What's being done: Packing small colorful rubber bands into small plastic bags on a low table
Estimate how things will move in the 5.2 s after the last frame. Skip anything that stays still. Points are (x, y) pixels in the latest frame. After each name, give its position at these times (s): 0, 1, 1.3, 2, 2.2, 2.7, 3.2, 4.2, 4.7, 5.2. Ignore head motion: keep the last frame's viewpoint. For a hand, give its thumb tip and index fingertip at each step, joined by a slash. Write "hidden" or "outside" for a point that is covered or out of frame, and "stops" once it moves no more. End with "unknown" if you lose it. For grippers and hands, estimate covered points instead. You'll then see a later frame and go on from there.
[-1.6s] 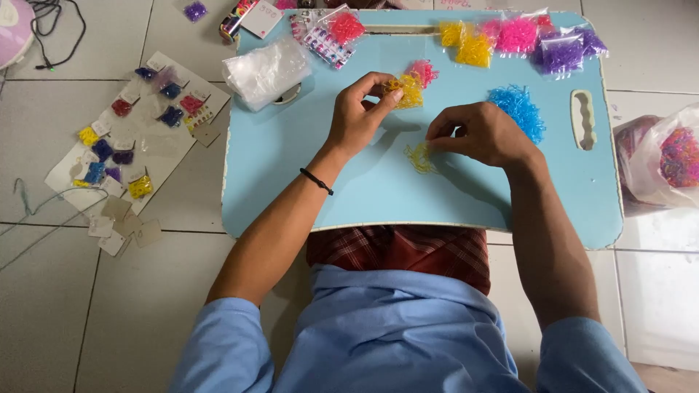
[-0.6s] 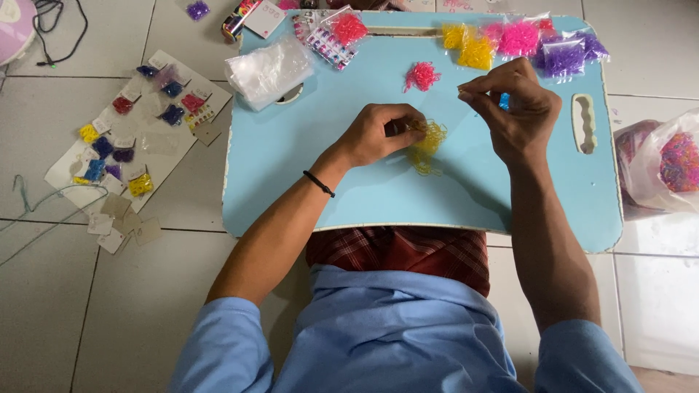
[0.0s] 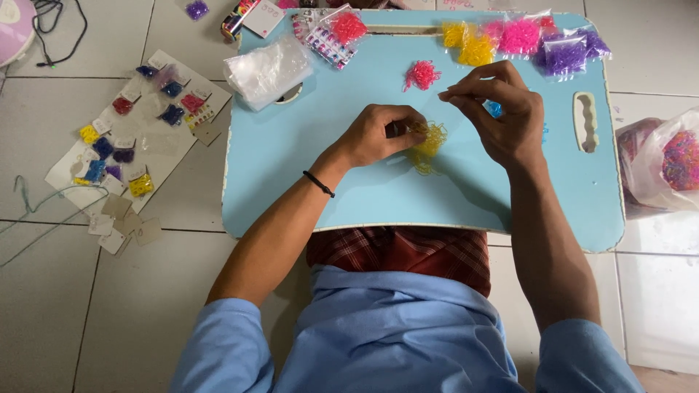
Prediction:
small clear bag of yellow rubber bands: (430, 136) (431, 143) (429, 144) (423, 115) (407, 92) (408, 95) (426, 119) (422, 109) stops
left hand: (423, 141)/(422, 131) (421, 146)/(424, 135) (423, 146)/(424, 135) (417, 121)/(417, 110) (400, 94)/(398, 86) (402, 95)/(399, 89) (415, 122)/(419, 110) (414, 116)/(417, 104) stops
right hand: (447, 103)/(451, 98) (441, 125)/(444, 131) (440, 128)/(436, 134) (478, 75)/(472, 71) (432, 132)/(430, 115) (422, 147)/(427, 141) (467, 86)/(477, 86) (430, 119)/(433, 111) (432, 120)/(439, 119) (432, 122)/(433, 116)

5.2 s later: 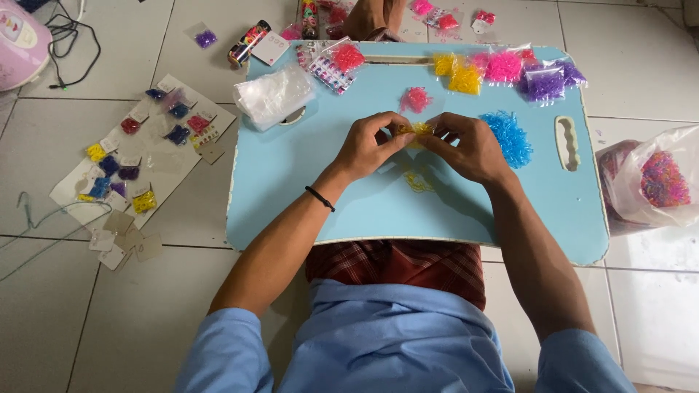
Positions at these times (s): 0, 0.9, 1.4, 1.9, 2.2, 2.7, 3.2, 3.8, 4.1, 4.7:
small clear bag of yellow rubber bands: (416, 131) (415, 131) (417, 132) (416, 131) (417, 132) (404, 114) stops
left hand: (409, 133)/(411, 128) (409, 137)/(412, 128) (407, 134)/(409, 126) (410, 133)/(405, 138) (408, 132)/(406, 139) (399, 120)/(393, 124) stops
right hand: (425, 143)/(427, 137) (426, 141)/(426, 135) (428, 142)/(430, 136) (426, 142)/(431, 137) (424, 149)/(427, 137) (414, 174)/(414, 157) (421, 157)/(426, 153) (424, 158)/(418, 149) (422, 159)/(420, 151) (430, 139)/(427, 133)

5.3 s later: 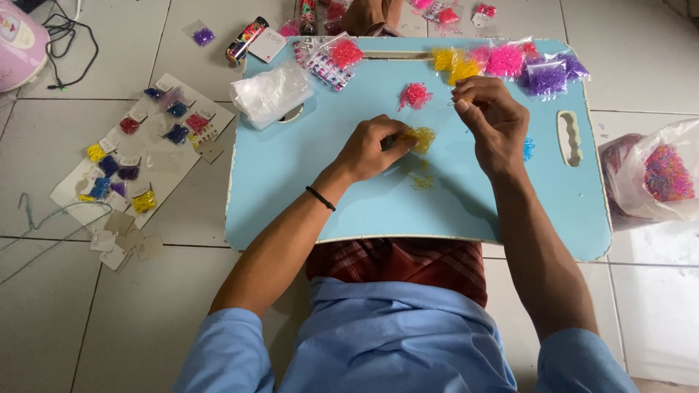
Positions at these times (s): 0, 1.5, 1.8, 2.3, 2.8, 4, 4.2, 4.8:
small clear bag of yellow rubber bands: (422, 138) (423, 150) (424, 143) (406, 115) (406, 116) (423, 144) (423, 145) (416, 152)
left hand: (416, 143)/(408, 140) (413, 156)/(410, 149) (415, 151)/(412, 141) (402, 121)/(401, 125) (401, 121)/(399, 126) (416, 150)/(409, 145) (415, 154)/(408, 146) (411, 158)/(409, 154)
right hand: (457, 103)/(457, 98) (428, 135)/(427, 101) (462, 111)/(443, 101) (424, 161)/(431, 149) (433, 147)/(433, 141) (441, 116)/(445, 113) (438, 119)/(439, 114) (417, 157)/(417, 152)

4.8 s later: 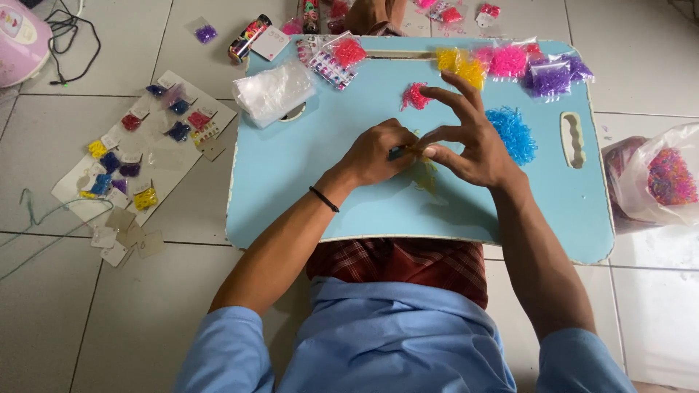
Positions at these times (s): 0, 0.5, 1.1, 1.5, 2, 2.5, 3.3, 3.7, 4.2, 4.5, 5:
small clear bag of yellow rubber bands: (421, 151) (430, 134) (437, 131) (433, 141) (412, 124) (392, 104) (397, 106) (396, 108) (396, 110) (400, 112) (404, 115)
left hand: (415, 156)/(413, 153) (197, 147)/(162, 195) (395, 163)/(389, 125) (423, 144)/(425, 113) (403, 132)/(404, 119) (383, 106)/(379, 98) (388, 108)/(385, 101) (390, 110)/(386, 103) (389, 115)/(387, 105) (392, 113)/(389, 106) (395, 116)/(393, 109)
right hand: (422, 156)/(421, 150) (434, 127)/(437, 134) (444, 119)/(445, 124) (437, 128)/(437, 136) (466, 101)/(472, 88) (440, 134)/(424, 122) (419, 169)/(406, 158) (454, 152)/(432, 144) (428, 177)/(417, 160) (423, 182)/(414, 167) (428, 155)/(424, 138)

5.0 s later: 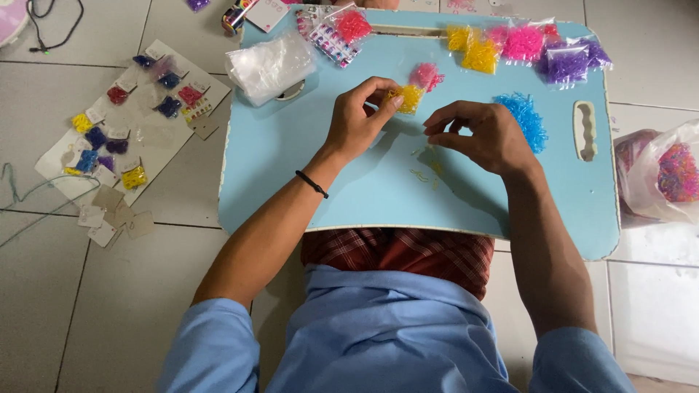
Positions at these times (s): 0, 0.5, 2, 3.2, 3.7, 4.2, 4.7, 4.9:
small clear bag of yellow rubber bands: (408, 98) (421, 119) (424, 133) (417, 113) (414, 114) (402, 102) stops
left hand: (400, 99)/(398, 92) (413, 123)/(414, 110) (419, 137)/(423, 118) (413, 121)/(411, 112) (417, 121)/(414, 110) (403, 105)/(399, 99) stops
right hand: (433, 142)/(429, 124) (475, 93)/(492, 84) (451, 120)/(430, 118) (427, 124)/(433, 118) (427, 127)/(429, 119) (436, 143)/(423, 137) (438, 149)/(435, 145) (469, 148)/(466, 151)

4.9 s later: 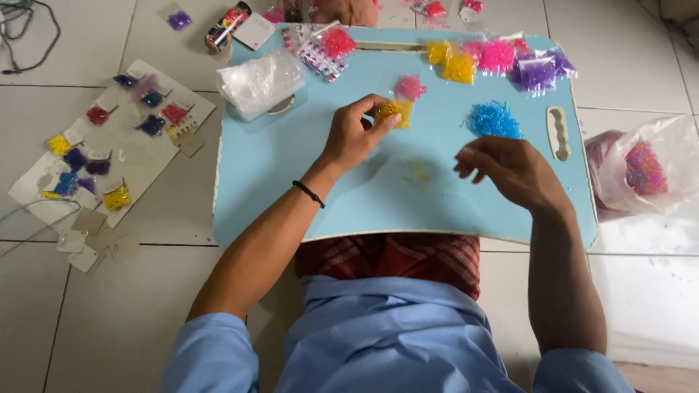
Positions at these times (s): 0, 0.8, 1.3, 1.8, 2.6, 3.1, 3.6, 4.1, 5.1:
small pile of loose yellow rubber bands: (416, 172) (416, 172) (416, 172) (405, 167) hidden hidden (404, 146) stops
right hand: (458, 153)/(455, 157) (462, 214)/(451, 205) (394, 300)/(394, 260) (376, 197)/(417, 153) (391, 201)/(381, 173) (417, 184)/(408, 177) (413, 144)/(401, 140) (415, 144)/(415, 136) (426, 128)/(422, 128)

